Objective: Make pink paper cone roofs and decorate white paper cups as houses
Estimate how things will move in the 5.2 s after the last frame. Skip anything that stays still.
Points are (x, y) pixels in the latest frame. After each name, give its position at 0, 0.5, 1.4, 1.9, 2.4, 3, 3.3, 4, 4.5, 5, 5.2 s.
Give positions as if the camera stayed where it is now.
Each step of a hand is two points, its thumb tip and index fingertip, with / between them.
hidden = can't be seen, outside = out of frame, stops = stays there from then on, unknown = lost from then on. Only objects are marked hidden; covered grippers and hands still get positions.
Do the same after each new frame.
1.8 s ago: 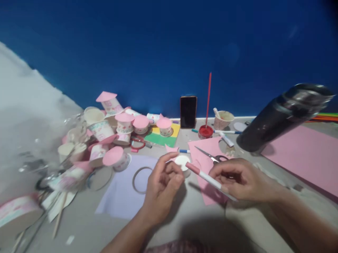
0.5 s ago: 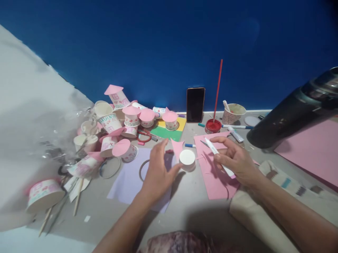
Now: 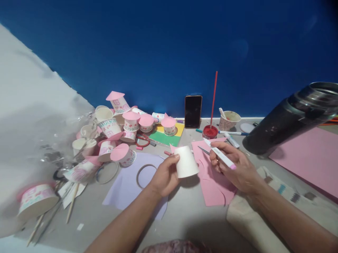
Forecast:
white paper cup: (186, 162) (178, 159) (179, 164) (179, 163) (179, 164) (179, 165) stops
white marker with pink end: (221, 155) (216, 156) (213, 171) (212, 175) (211, 173) (211, 172) (212, 176) (209, 188) (206, 191) (207, 186) (206, 188)
left hand: (182, 156)/(189, 153) (175, 153)/(185, 152) (176, 158)/(184, 154) (175, 158)/(183, 154) (175, 159)/(183, 153) (176, 160)/(184, 154) (175, 160)/(184, 154) (175, 158)/(184, 153) (174, 157)/(180, 152) (177, 159)/(182, 155) (177, 159)/(182, 157)
right hand: (214, 160)/(210, 148) (206, 158)/(203, 157) (205, 171)/(202, 169) (205, 177)/(200, 175) (205, 175)/(200, 172) (206, 173)/(201, 170) (206, 176)/(200, 173) (203, 186)/(195, 187) (197, 190)/(190, 191) (195, 186)/(191, 187) (194, 186)/(191, 188)

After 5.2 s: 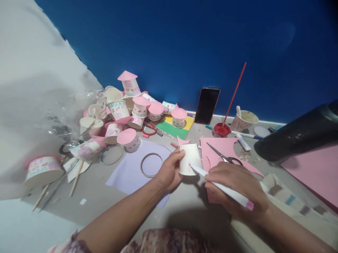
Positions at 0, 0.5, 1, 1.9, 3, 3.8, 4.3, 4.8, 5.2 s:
white marker with pink end: (222, 186) (222, 186) (223, 188) (223, 192) (226, 190) (226, 196) (229, 195) (231, 194) (231, 192)
left hand: (188, 151)/(192, 150) (187, 152)/(193, 150) (187, 153)/(191, 150) (188, 151)/(192, 145) stops
right hand: (208, 181)/(204, 183) (208, 182)/(204, 184) (208, 182)/(206, 184) (206, 186)/(204, 187) (209, 182)/(208, 185) (208, 186)/(211, 194) (210, 184)/(212, 193) (212, 184)/(213, 193) (213, 184)/(215, 192)

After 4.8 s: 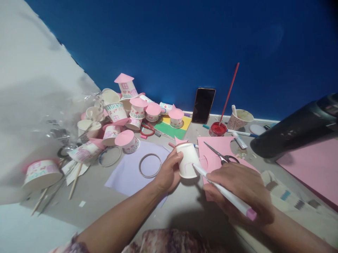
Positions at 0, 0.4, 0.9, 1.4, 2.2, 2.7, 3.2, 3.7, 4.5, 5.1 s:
white marker with pink end: (224, 190) (225, 189) (225, 191) (226, 189) (228, 192) (230, 194) (230, 195) (230, 189) (228, 187) (227, 190)
left hand: (185, 152)/(190, 143) (185, 152)/(190, 144) (186, 153)/(191, 144) (185, 153)/(191, 143) (184, 153)/(192, 146) (185, 153)/(192, 146) (184, 151)/(191, 147) (186, 153)/(188, 149) stops
right hand: (206, 182)/(209, 190) (207, 181)/(210, 190) (205, 184)/(210, 191) (208, 182)/(209, 185) (210, 184)/(210, 187) (211, 185)/(212, 188) (211, 187)/(211, 193) (213, 179)/(212, 183) (212, 178)/(211, 181) (210, 181)/(210, 184)

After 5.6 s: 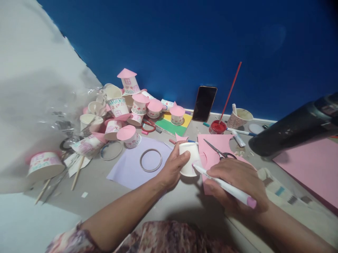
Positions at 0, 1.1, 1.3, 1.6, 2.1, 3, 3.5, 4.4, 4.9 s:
white marker with pink end: (224, 185) (228, 180) (232, 178) (231, 178) (231, 181) (234, 181) (234, 181) (229, 176) (225, 179)
left hand: (191, 152)/(190, 147) (189, 150)/(192, 145) (187, 149)/(191, 144) (187, 149)/(192, 144) (188, 151)/(194, 144) (187, 149)/(193, 148) (185, 147)/(192, 147) (187, 148)/(190, 145) (191, 151)/(191, 147)
right hand: (207, 175)/(206, 181) (212, 171)/(211, 175) (215, 170)/(214, 174) (215, 170)/(214, 174) (214, 172)/(212, 177) (215, 171)/(215, 179) (218, 172)/(215, 182) (215, 170)/(211, 172) (208, 174)/(207, 176)

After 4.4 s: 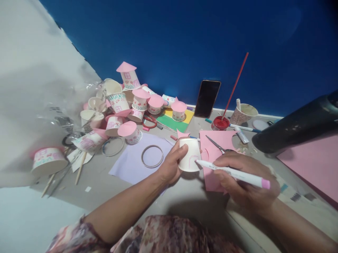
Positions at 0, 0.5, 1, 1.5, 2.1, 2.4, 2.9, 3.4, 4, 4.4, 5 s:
white marker with pink end: (232, 173) (228, 176) (226, 181) (229, 180) (232, 179) (234, 178) (233, 178) (232, 178) (228, 180) (231, 177) (231, 177)
right hand: (218, 167)/(214, 169) (211, 171)/(209, 173) (209, 176)/(208, 179) (214, 173)/(211, 179) (217, 171)/(214, 176) (220, 171)/(215, 178) (218, 171)/(214, 176) (217, 172)/(213, 176) (212, 176)/(209, 180) (214, 173)/(211, 177) (216, 170)/(212, 176)

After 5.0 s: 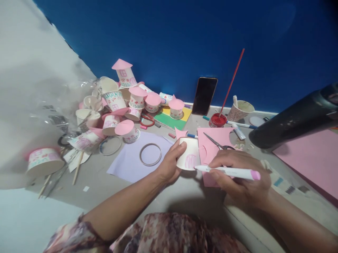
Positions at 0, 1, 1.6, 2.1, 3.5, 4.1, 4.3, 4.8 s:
white paper cup: (188, 154) (187, 151) (187, 152) (190, 158) (190, 159) stops
white marker with pink end: (227, 171) (239, 153) (232, 149) (235, 159) (233, 160) stops
left hand: (187, 142)/(192, 142) (184, 137)/(192, 140) (181, 137)/(197, 142) (186, 142)/(201, 146) (189, 142)/(200, 146) (189, 142)/(200, 145) (190, 142)/(201, 145) (192, 144)/(201, 147)
right hand: (212, 165)/(209, 171) (222, 150)/(219, 149) (221, 146)/(220, 149) (219, 157)/(216, 160) (216, 158)/(214, 162) (216, 158)/(215, 162) (214, 157)/(213, 161) (214, 158)/(213, 164)

